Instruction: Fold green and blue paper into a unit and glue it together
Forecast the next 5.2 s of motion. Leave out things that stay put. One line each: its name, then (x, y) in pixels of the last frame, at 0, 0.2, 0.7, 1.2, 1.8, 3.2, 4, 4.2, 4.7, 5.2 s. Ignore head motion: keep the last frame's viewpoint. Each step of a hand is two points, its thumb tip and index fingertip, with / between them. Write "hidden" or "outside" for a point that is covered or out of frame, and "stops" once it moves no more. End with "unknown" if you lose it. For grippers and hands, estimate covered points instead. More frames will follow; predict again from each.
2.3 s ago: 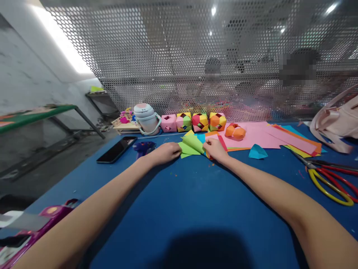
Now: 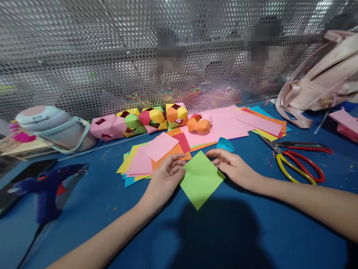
green square paper sheet: (200, 179) (201, 179) (201, 189) (200, 190) (199, 189) (203, 189) (197, 177) (201, 181) (203, 182) (204, 196)
left hand: (188, 168)/(185, 159) (186, 170)/(185, 159) (183, 178)/(189, 165) (179, 181)/(189, 181) unknown
right hand: (217, 164)/(206, 157) (211, 172)/(206, 152) (212, 178)/(198, 171) (210, 183)/(205, 187) (209, 190)/(214, 192) (221, 186)/(222, 190) (209, 161)/(208, 156) (211, 171)/(205, 157) (214, 173)/(204, 153) (215, 181)/(207, 186)

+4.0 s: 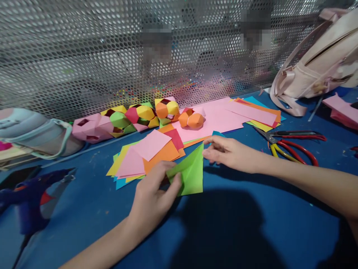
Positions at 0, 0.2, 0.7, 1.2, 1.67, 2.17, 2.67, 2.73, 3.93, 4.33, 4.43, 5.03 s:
green square paper sheet: (190, 173) (195, 177) (198, 177) (199, 191) (195, 195) (193, 194) (192, 195) (192, 194) (197, 194) (197, 189) (197, 188) (198, 192)
left hand: (179, 174)/(180, 178) (183, 176)/(184, 178) (184, 172)/(181, 171) (181, 180)/(185, 181) (179, 181)/(185, 185) (177, 181)/(182, 186) (177, 181)/(181, 186) (177, 181)/(181, 186) (184, 187)/(186, 196) (195, 203)/(198, 197) (200, 211)/(203, 198) (198, 206)/(187, 196)
right hand: (202, 156)/(202, 151) (206, 167)/(199, 152) (209, 168)/(198, 148) (210, 176)/(202, 181) (204, 192)/(204, 191) (204, 197)/(203, 197) (204, 203)/(202, 200) (205, 203)/(202, 200) (212, 221)/(215, 217) (212, 218)/(216, 216) (211, 216)/(214, 213) (222, 202)/(218, 198)

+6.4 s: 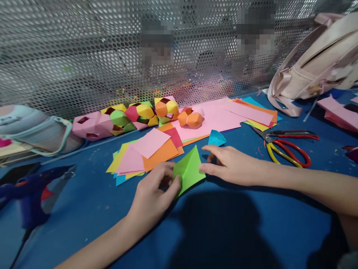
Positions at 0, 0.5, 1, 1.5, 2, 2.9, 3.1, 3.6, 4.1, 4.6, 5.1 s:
green square paper sheet: (189, 170) (197, 175) (197, 182) (195, 179) (197, 182) (198, 184) (193, 182) (195, 176) (189, 170) (195, 183) (191, 185)
left hand: (179, 177)/(173, 184) (185, 175)/(181, 168) (183, 174)/(186, 173) (181, 173)/(184, 176) (181, 177)/(189, 173) (187, 181)/(189, 176) (187, 176)/(186, 176) (189, 175)/(189, 172) (185, 165)/(188, 160) (190, 173)/(196, 174) (194, 173)/(194, 180)
right hand: (199, 167)/(201, 154) (205, 169)/(196, 157) (206, 172)/(192, 159) (204, 169)/(192, 160) (207, 169)/(190, 162) (205, 171)/(194, 165) (202, 169)/(192, 158) (204, 165)/(194, 156) (202, 161)/(198, 148) (198, 167)/(196, 168) (194, 183)/(192, 174)

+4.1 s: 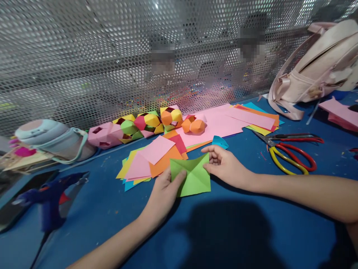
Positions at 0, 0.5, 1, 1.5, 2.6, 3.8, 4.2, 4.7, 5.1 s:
green square paper sheet: (193, 176) (198, 188) (195, 190) (199, 193) (196, 194) (198, 195) (197, 197) (193, 192) (196, 196)
left hand: (188, 170)/(191, 165) (194, 178)/(200, 179) (197, 178)/(198, 185) (199, 178)/(198, 189) (189, 187)/(203, 180) (197, 183)/(204, 179) (199, 181)/(205, 177) (197, 178)/(201, 181) (198, 181)/(201, 185)
right hand: (205, 166)/(201, 154) (201, 172)/(199, 173) (197, 188)/(195, 179) (201, 176)/(198, 178) (207, 183)/(199, 185) (202, 178)/(198, 180) (199, 179)/(196, 181) (201, 173)/(198, 176) (200, 175)/(198, 180)

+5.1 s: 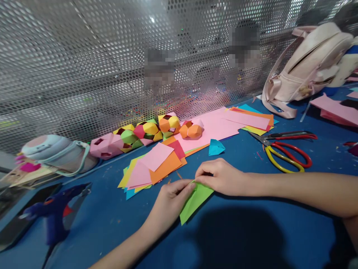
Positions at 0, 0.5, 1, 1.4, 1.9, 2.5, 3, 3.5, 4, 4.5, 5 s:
green square paper sheet: (195, 200) (195, 196) (197, 190) (199, 195) (199, 195) (198, 195) (201, 194) (200, 192) (199, 192) (200, 194) (198, 191)
left hand: (197, 184)/(201, 188) (193, 185)/(188, 191) (195, 181)/(188, 184) (198, 183)/(190, 187) (196, 183)/(188, 189) (197, 182)/(188, 189) (198, 186)/(195, 185) (190, 180)/(200, 182) (192, 181)/(194, 191) (192, 182)/(192, 192) (193, 183)/(193, 188)
right hand: (198, 179)/(197, 183) (194, 187)/(192, 179) (198, 177)/(199, 177) (198, 180)/(200, 183) (203, 178)/(203, 181) (199, 181)/(196, 179) (198, 180)/(197, 182) (200, 180)/(197, 180) (201, 182)/(198, 183) (200, 181)/(199, 183) (198, 181)/(199, 185)

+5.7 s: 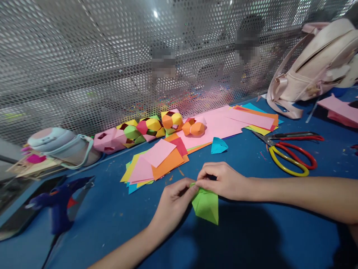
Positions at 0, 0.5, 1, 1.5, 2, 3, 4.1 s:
green square paper sheet: (205, 203) (204, 191) (199, 187) (195, 187) stops
left hand: (199, 186)/(199, 195) (196, 182)/(193, 190) (195, 179)/(192, 182) (199, 178)/(193, 182) (199, 180)/(194, 182) (202, 181)/(197, 184) (196, 179)/(195, 180)
right hand: (199, 181)/(200, 187) (200, 180)/(201, 185) (197, 176)/(196, 175) (204, 176)/(206, 179) (199, 178)/(199, 176) (199, 175)/(201, 181) (199, 178)/(203, 183)

